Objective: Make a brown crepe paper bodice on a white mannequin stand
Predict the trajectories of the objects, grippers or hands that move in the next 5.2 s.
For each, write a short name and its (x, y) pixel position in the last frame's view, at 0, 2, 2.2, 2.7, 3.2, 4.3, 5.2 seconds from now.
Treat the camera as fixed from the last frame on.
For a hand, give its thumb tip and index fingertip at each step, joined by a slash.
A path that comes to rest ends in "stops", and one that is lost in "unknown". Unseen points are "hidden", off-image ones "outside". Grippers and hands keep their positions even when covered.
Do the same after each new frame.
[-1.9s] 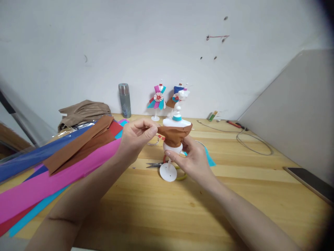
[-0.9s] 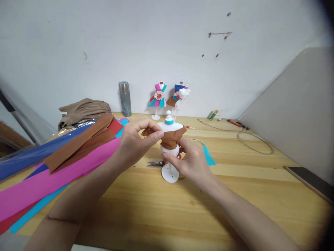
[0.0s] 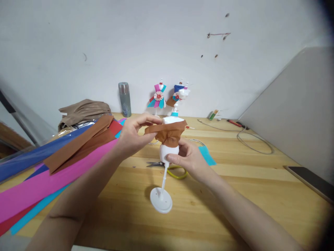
left hand: (158, 132)/(162, 126) (162, 137)/(161, 122) (166, 137)/(161, 126) (167, 139)/(163, 137) (167, 131)/(168, 139) (154, 126)/(160, 125) (151, 125)/(159, 125)

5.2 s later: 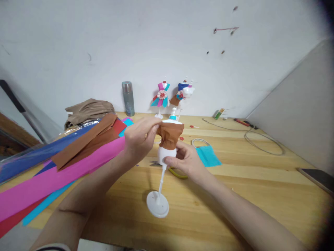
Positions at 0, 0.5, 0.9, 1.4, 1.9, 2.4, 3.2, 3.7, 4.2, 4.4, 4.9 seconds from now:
left hand: (155, 123)/(163, 124) (169, 134)/(168, 130) (169, 135)/(165, 133) (172, 136)/(169, 128) (167, 134)/(166, 131) (175, 139)/(162, 142) (173, 140)/(165, 141) (173, 142)/(169, 139) (173, 143)/(176, 133) (170, 149)/(170, 140) (165, 145)/(166, 140)
right hand: (161, 160)/(163, 150) (163, 155)/(162, 146) (162, 155)/(162, 145) (163, 154)/(161, 143) (164, 154)/(165, 145) (163, 155)/(168, 145) (164, 152)/(167, 145) (163, 156)/(165, 145) (162, 158)/(162, 148) (160, 165)/(162, 154) (163, 159)/(164, 149)

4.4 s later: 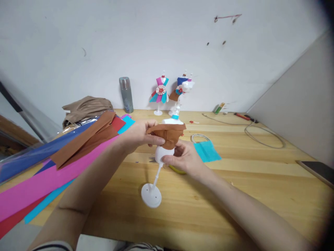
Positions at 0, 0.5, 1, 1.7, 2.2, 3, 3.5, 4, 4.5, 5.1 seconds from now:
white mannequin stand: (164, 152) (167, 149) (170, 140) (173, 145) (173, 149) (171, 147) (173, 145) (173, 143) stops
brown crepe paper bodice: (168, 135) (171, 130) (174, 125) (174, 126) (176, 129) (179, 128) (181, 128) (183, 126) stops
left hand: (169, 145)/(169, 136) (164, 141)/(165, 136) (180, 140)/(175, 138) (174, 139)/(182, 146) (172, 143)/(181, 150) (170, 141)/(179, 150) (175, 140)/(176, 147) (177, 139)/(177, 144) (178, 136)/(176, 140) (181, 135)/(176, 139)
right hand: (158, 161)/(161, 151) (161, 155)/(163, 145) (164, 144)/(174, 145) (182, 132)/(181, 132) (184, 131)/(188, 129) (185, 133)/(178, 131) (180, 133)/(183, 137) (179, 133)/(181, 136) (180, 133)/(185, 136) (181, 133)/(189, 142)

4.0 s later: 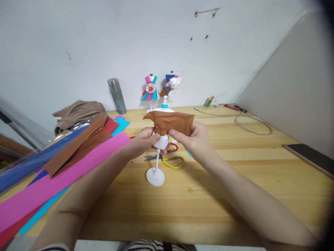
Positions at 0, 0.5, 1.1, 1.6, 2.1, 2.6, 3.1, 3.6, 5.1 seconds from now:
brown crepe paper bodice: (169, 123) (168, 122) (168, 122) (167, 121) (166, 122) (167, 125) (165, 127) (165, 125) (159, 117)
left hand: (164, 136)/(166, 141) (164, 133)/(165, 137) (166, 132)/(166, 136) (166, 132)/(167, 137) (166, 134)/(169, 140) (167, 137)/(167, 141) (171, 139)/(166, 139) (165, 138)/(167, 145) unknown
right hand: (165, 131)/(167, 133) (166, 131)/(171, 132) (166, 130)/(175, 138) (166, 130)/(178, 141) (166, 130)/(174, 139) (164, 132)/(165, 137) (166, 136)/(168, 130) (165, 137)/(169, 140) (157, 139)/(160, 129)

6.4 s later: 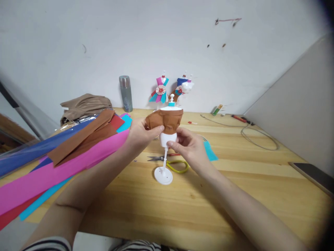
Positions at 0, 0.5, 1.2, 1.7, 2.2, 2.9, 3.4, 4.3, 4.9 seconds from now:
left hand: (167, 128)/(163, 126) (164, 129)/(160, 133) (162, 128)/(158, 134) (162, 129)/(157, 136) (163, 128)/(160, 131) (165, 129)/(161, 131) (162, 128)/(163, 129) stops
right hand: (165, 142)/(167, 132) (165, 141)/(166, 135) (164, 141)/(165, 139) (165, 141)/(167, 139) (163, 141)/(164, 138) stops

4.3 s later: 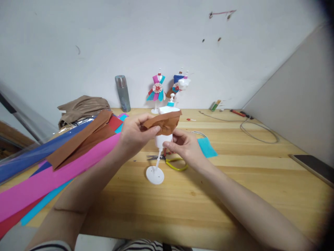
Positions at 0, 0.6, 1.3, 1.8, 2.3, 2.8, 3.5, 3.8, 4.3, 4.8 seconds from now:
white mannequin stand: (164, 139) (163, 140) (162, 143) (164, 140) (162, 143) (165, 139) (163, 142) (164, 143) (176, 144) (180, 137)
brown crepe paper bodice: (164, 123) (163, 123) (162, 125) (166, 121) (164, 124) (166, 121) (163, 127) (167, 126) (185, 124) (201, 127)
left hand: (159, 127)/(159, 127) (162, 131)/(161, 128) (159, 130)/(154, 127) (162, 127)/(161, 115) (162, 128)/(160, 125) (148, 114)/(140, 110) (147, 114)/(153, 115) (140, 112)/(146, 108) (168, 149)/(169, 145) (179, 144)/(171, 157)
right hand: (161, 143)/(162, 137) (161, 144)/(161, 138) (158, 149)/(160, 142) (161, 145)/(164, 142) (159, 148)/(159, 142) (162, 142)/(165, 135) (160, 147)/(162, 139) (163, 147)/(162, 137) (178, 144)/(169, 143) (176, 142)/(172, 131)

